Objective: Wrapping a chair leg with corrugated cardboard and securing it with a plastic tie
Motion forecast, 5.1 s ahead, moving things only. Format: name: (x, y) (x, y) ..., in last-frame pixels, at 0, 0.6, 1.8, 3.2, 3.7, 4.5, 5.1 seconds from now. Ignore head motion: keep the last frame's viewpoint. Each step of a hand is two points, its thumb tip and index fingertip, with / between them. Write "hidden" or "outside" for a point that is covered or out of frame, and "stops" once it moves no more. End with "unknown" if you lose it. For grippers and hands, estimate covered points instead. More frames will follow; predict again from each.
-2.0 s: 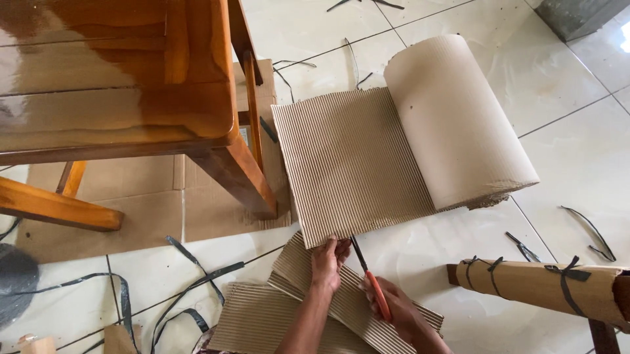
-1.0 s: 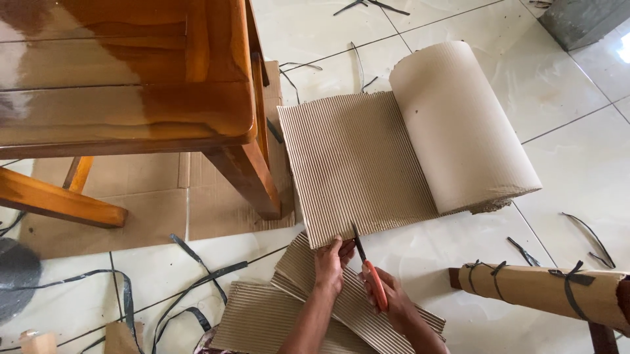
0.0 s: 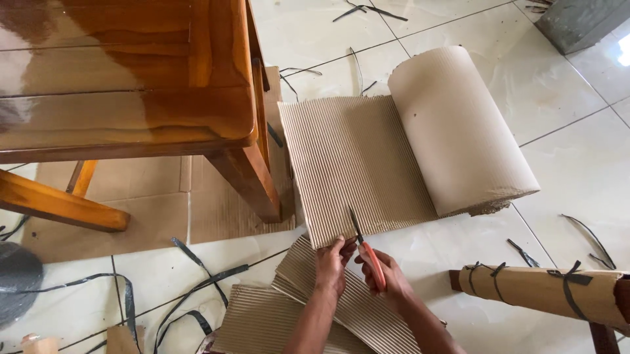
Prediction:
red-handled scissors: (365, 246) (375, 265) (361, 229) (357, 223) (357, 216) (356, 196) (349, 189)
right hand: (365, 252)/(357, 258) (376, 266)/(364, 282) (362, 225)/(362, 256) (354, 219)/(355, 248) (353, 215)/(354, 234) (351, 194)/(357, 210) (346, 190)/(345, 197)

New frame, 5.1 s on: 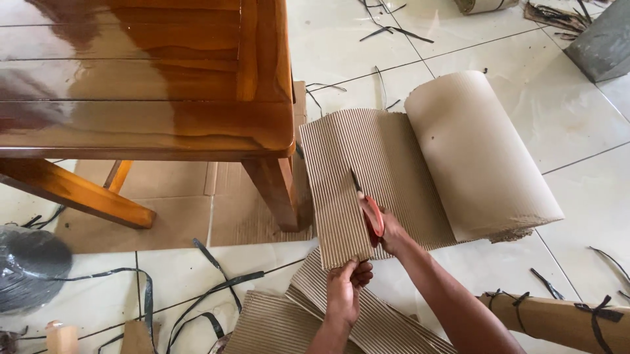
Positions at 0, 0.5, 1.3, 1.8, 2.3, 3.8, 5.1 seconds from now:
red-handled scissors: (365, 204) (363, 198) (361, 186) (357, 181) (355, 175) (352, 171) (351, 160)
corrugated cardboard strip: (332, 191) (333, 194) (337, 198) (333, 203) (335, 207) (334, 221) (340, 233)
left hand: (355, 260)/(365, 265) (353, 262)/(363, 264) (354, 272)/(366, 275) (353, 279)/(365, 280) (353, 281)/(368, 283) (355, 301)/(365, 307) (360, 321)/(353, 306)
right hand: (362, 205)/(360, 211) (360, 200)/(361, 207) (358, 182)/(360, 202) (355, 177)/(357, 196) (353, 171)/(354, 185) (348, 164)/(347, 183) (347, 156)/(346, 169)

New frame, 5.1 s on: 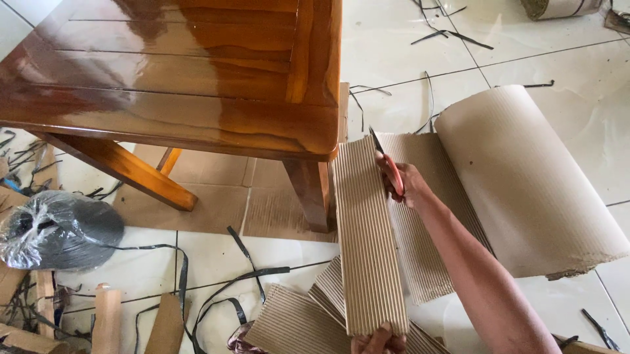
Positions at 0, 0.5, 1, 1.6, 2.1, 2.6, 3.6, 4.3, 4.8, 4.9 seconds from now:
red-handled scissors: (387, 164) (407, 222) (388, 334) (398, 333) stops
roll of corrugated cardboard: (527, 182) (527, 182) (527, 182) (521, 166) (499, 157) (452, 165) (440, 179) (438, 180) (446, 182) (448, 185)
corrugated cardboard strip: (369, 236) (343, 289) (314, 348) hidden hidden hidden hidden hidden hidden hidden
black plastic tie: hidden hidden (372, 212) (372, 212) (372, 212) (372, 212) (359, 170) (467, 164) (476, 179) (481, 186)
right hand: (384, 160)/(382, 172) (410, 230)/(410, 227) (396, 348)/(406, 347) (538, 196)/(588, 187) (512, 195)/(539, 189) (472, 214)/(482, 205) (461, 198)/(492, 183) (464, 205)/(495, 191) (491, 225)/(463, 206) (491, 225)/(482, 214)

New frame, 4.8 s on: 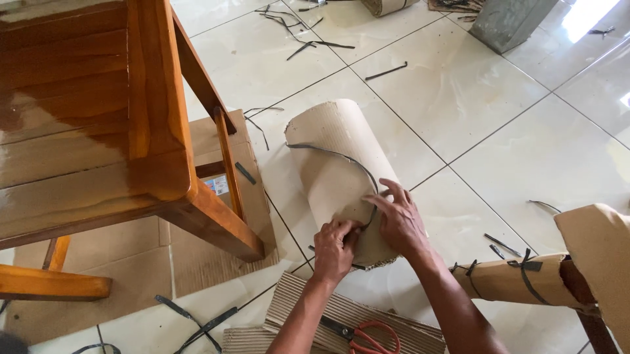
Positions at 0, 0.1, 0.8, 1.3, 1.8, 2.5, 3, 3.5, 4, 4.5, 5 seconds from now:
black plastic tie: (366, 172) (372, 176) (361, 275) (385, 265) (379, 264) (379, 262) (394, 257) (395, 255) (402, 253) (399, 247) (399, 223)
left hand: (361, 230)/(364, 228) (350, 226)/(354, 225) (311, 259)/(320, 256) (316, 252)/(321, 242) (328, 276)/(339, 274) (323, 261)/(332, 265) (338, 286)/(334, 258) (329, 274)/(329, 266) (314, 242)/(319, 246) (319, 224)/(323, 233) (307, 221)/(305, 222)
right hand: (389, 208)/(363, 200) (389, 209)/(380, 201) (377, 277)/(387, 294) (401, 267)/(406, 277) (397, 265)/(402, 272) (401, 260)/(416, 246) (401, 256)/(405, 243) (403, 255)/(408, 244) (405, 247)/(406, 241) (404, 251)/(399, 249) (405, 227)/(393, 221)

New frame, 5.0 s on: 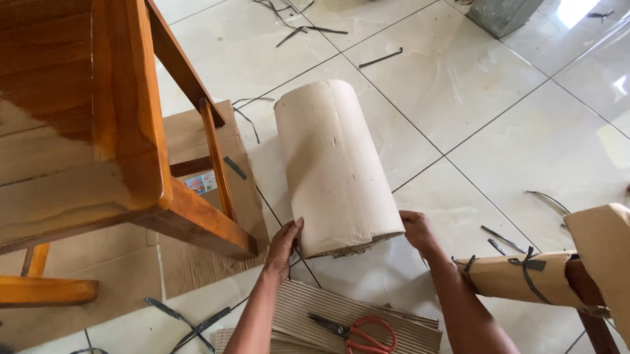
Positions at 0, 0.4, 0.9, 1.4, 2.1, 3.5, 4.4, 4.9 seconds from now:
roll of corrugated cardboard: (337, 169) (336, 169) (336, 169) (338, 177) (344, 226) (344, 226) (348, 234) (356, 236)
black plastic tie: (397, 219) (397, 199) (388, 186) (399, 176) (415, 213) (406, 204) (379, 200) (345, 233)
left hand: (301, 219)/(299, 219) (285, 220)/(291, 215) (284, 210)/(282, 205) (293, 205)/(301, 212) (267, 228)/(275, 220) (269, 217)/(275, 214) (309, 227)/(309, 226) (335, 240)/(338, 228)
right hand: (402, 222)/(390, 216) (420, 186)/(408, 180) (391, 174)/(388, 174) (386, 181)/(385, 178) (419, 206)/(408, 210) (403, 201)/(395, 203) (383, 201)/(380, 200) (394, 206)/(388, 206)

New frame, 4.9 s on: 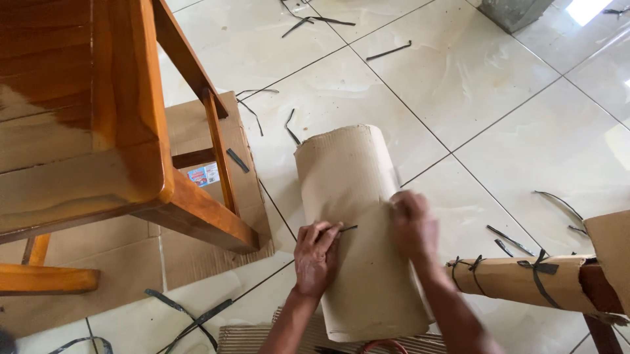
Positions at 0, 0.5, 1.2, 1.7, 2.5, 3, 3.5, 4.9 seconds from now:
roll of corrugated cardboard: (359, 231) (362, 226) (344, 197) (349, 203) (351, 204) (348, 204) (335, 219) (336, 209)
black plastic tie: (348, 228) (372, 190) (360, 171) (362, 177) (365, 177) (374, 183) (389, 244) (451, 220)
left hand: (338, 235)/(341, 223) (345, 229)/(347, 223) (349, 229)/(347, 231) (326, 245)/(324, 240) (348, 196)/(349, 193) (370, 224)/(368, 209) (355, 226)/(357, 216) (386, 259)/(354, 208)
right hand: (399, 202)/(393, 202) (382, 197)/(379, 197) (351, 188)/(349, 183) (353, 193)/(358, 186) (351, 202)/(354, 187) (370, 201)/(369, 205) (369, 298)/(374, 304) (502, 211)/(506, 214)

